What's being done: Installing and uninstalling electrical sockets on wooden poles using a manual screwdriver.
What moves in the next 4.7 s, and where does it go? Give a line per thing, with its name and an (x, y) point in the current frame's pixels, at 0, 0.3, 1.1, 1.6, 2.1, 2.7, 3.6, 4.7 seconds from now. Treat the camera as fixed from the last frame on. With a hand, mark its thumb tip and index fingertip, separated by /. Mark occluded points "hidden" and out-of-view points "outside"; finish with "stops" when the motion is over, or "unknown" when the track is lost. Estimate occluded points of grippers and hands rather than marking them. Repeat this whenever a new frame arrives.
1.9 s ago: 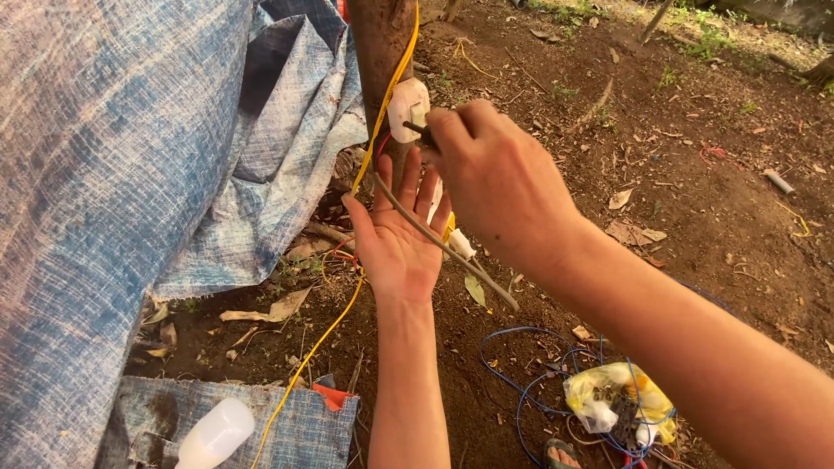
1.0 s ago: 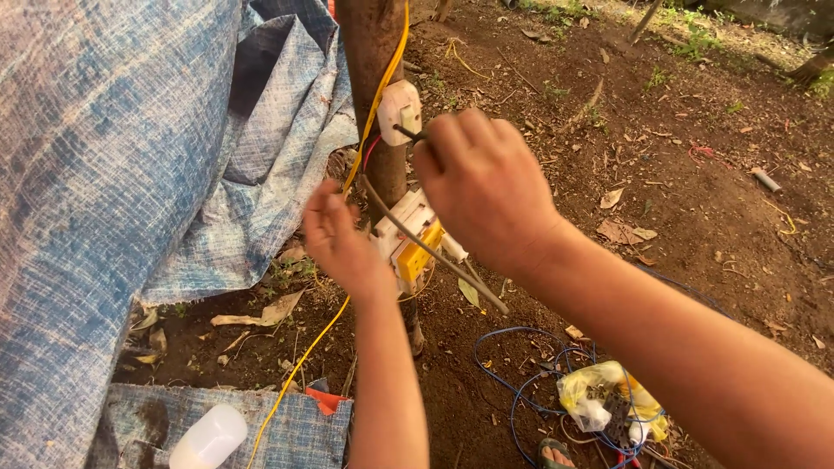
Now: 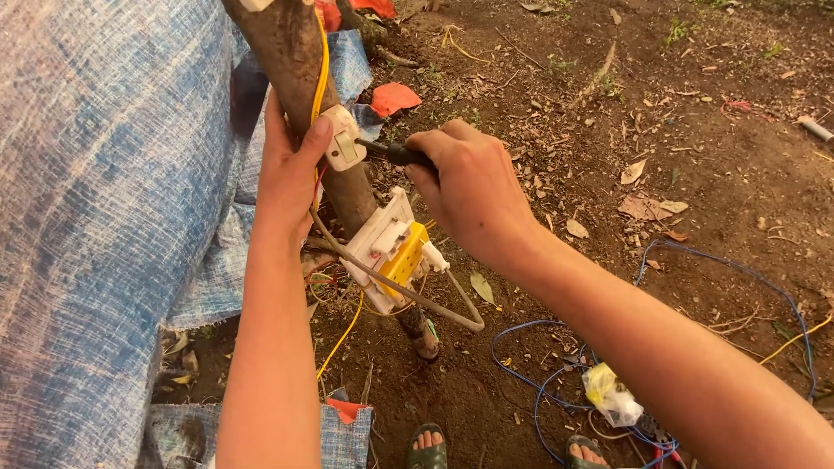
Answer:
black-handled screwdriver: (403, 155) (397, 156) (394, 161) (385, 160) (372, 151) (373, 152) (408, 159) (403, 165)
left hand: (328, 118)/(285, 75) (327, 113)/(299, 81) (326, 112)/(300, 82) (325, 116)/(297, 84) (307, 116)/(267, 98) (371, 158)/(418, 145) (376, 160)/(389, 133) (383, 166)/(392, 129)
right hand: (413, 166)/(410, 153) (415, 172)/(411, 171) (416, 177)/(414, 182) (425, 195)/(427, 197) (391, 163)/(407, 158) (374, 151)/(368, 115) (397, 190)/(467, 192) (394, 189)/(417, 155)

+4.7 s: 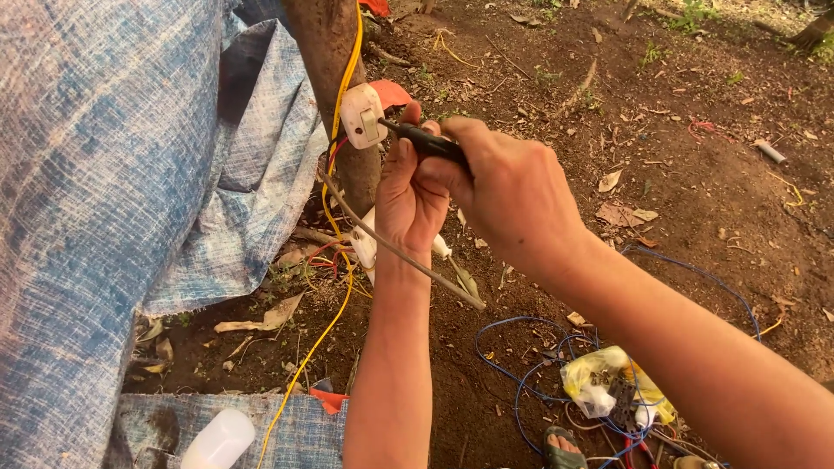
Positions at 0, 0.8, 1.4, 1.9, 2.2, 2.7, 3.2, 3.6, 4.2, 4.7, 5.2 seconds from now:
black-handled screwdriver: (430, 143) (425, 144) (428, 149) (408, 139) (417, 142) (536, 288) (557, 356) (567, 362) (586, 368) (558, 312) (499, 247)
small white switch box: (362, 116) (362, 116) (362, 116) (362, 116) (362, 116) (362, 116) (361, 119) (363, 124) (286, 246) (352, 343) (352, 349)
grey cable with white plug: (446, 283) (446, 283) (446, 283) (446, 283) (446, 283) (446, 283) (446, 283) (446, 283) (446, 283) (446, 283) (519, 327)
left hand: (407, 145)/(416, 111) (404, 147)/(414, 116) (403, 146)/(411, 112) (404, 153)/(404, 116) (406, 163)/(416, 140) (307, 183)/(285, 132) (371, 162)/(345, 91) (371, 146)/(356, 104) (320, 263)/(253, 218) (384, 360)/(331, 315) (380, 370)/(336, 321)
right hand: (428, 162)/(448, 132) (442, 172)/(433, 169) (416, 176)/(443, 128) (415, 177)/(428, 153) (438, 165)/(445, 166) (562, 310)/(558, 290) (571, 370)/(570, 356) (583, 378)/(580, 361) (586, 363)/(584, 349) (533, 280)/(530, 291) (474, 264)/(477, 265)

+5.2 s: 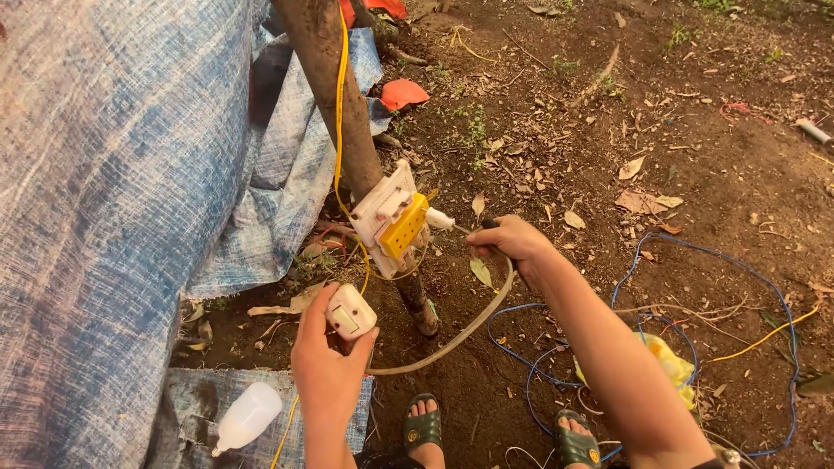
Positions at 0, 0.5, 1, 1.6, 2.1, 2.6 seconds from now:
black-handled screwdriver: (493, 227) (537, 241) (631, 303) (679, 331) (636, 364) (674, 381)
small white switch box: (349, 313) (385, 316) (420, 320) (534, 354) (600, 376) (645, 379)
grey cable with white plug: (500, 294) (547, 307) (637, 353) (677, 317) (627, 347) (679, 362)
left hand: (375, 333)/(336, 288) (408, 343)/(382, 291) (439, 343)/(418, 299) (547, 386)/(534, 334) (607, 405)/(601, 353) (612, 447)/(607, 370)
right hand: (469, 243)/(473, 245) (517, 258)/(522, 266) (608, 304)/(612, 316) (654, 331)/(659, 345) (604, 366)/(611, 376) (644, 384)/(636, 377)

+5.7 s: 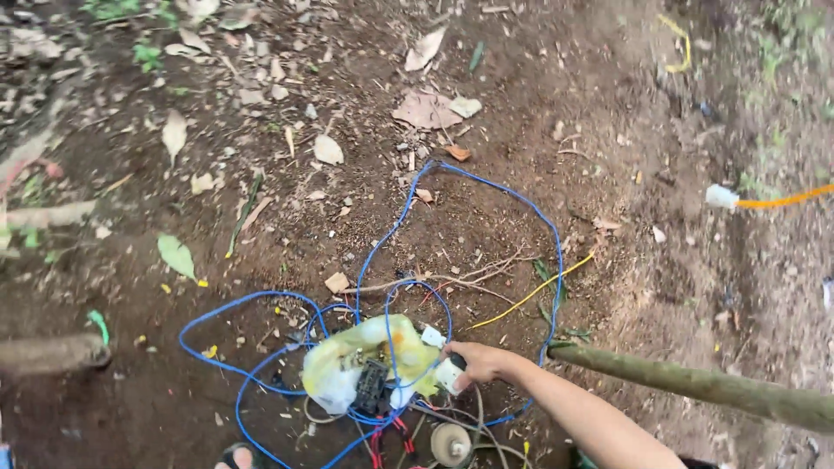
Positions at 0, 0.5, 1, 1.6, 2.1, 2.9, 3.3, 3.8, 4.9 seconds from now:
black-handled screwdriver: (457, 361) (454, 323) (509, 271) (581, 209) (629, 111) (628, 135) (628, 144) (670, 61) (671, 51)
small white switch box: (450, 375) (442, 328) (483, 274) (545, 198) (581, 97) (582, 123) (584, 135) (619, 39) (606, 27)
grey cable with white plug: (478, 404) (538, 333) stops
right hand: (463, 390)/(443, 360) (446, 348)/(443, 323) (489, 299)/(479, 274) (544, 222)/(546, 186) (577, 120)/(587, 66) (585, 142)/(585, 94) (591, 154)/(586, 108) (619, 65)/(626, 3) (620, 49)/(616, 2)

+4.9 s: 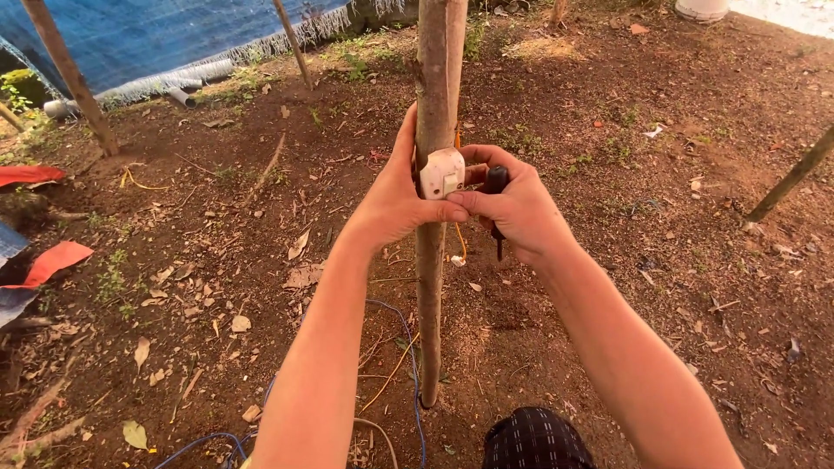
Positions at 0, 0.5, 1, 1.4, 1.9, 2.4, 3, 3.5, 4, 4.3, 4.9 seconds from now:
black-handled screwdriver: (495, 198) (538, 204) (543, 224) (534, 230) (513, 220) (506, 220) (509, 218) (512, 211) (515, 214) (520, 208) (506, 210)
left hand: (476, 226)/(416, 105) (478, 208)/(418, 112) (473, 200)/(419, 120) (473, 200)/(422, 115) (470, 200)/(421, 116) (469, 196)/(426, 120) stops
right hand: (443, 196)/(452, 155) (517, 188)/(504, 177) (537, 232)/(554, 226) (527, 239)/(545, 235) (526, 238)/(521, 244) (509, 243)/(527, 222) (537, 242)/(523, 216) (522, 226)/(536, 197) (539, 227)/(528, 201) (523, 222)/(528, 206) (528, 221)/(518, 188)

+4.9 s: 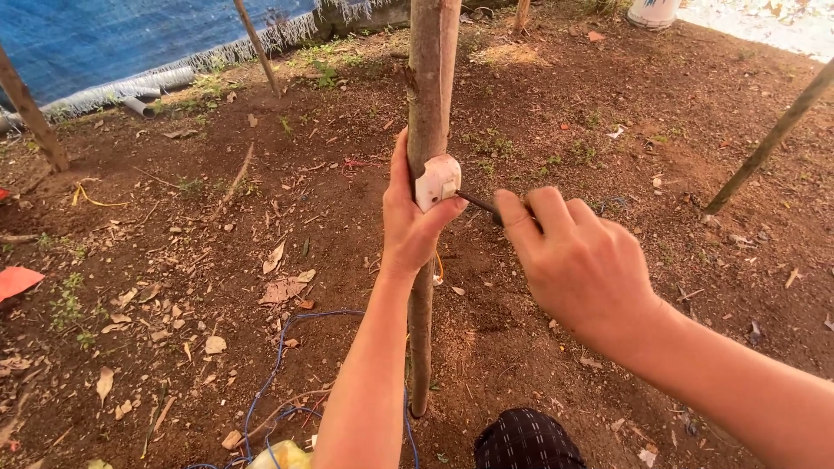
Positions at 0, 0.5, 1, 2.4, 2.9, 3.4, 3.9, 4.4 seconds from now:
black-handled screwdriver: (499, 214) (527, 217) (505, 213) (487, 162) (518, 227) (514, 226) (506, 221) (497, 213)
right hand: (521, 224)/(510, 191) (523, 212)/(517, 194) (529, 221)/(527, 213) (466, 165)/(452, 164) (516, 239)/(514, 214) (514, 240)/(509, 215) (512, 238)/(508, 216) (516, 225)/(510, 200)

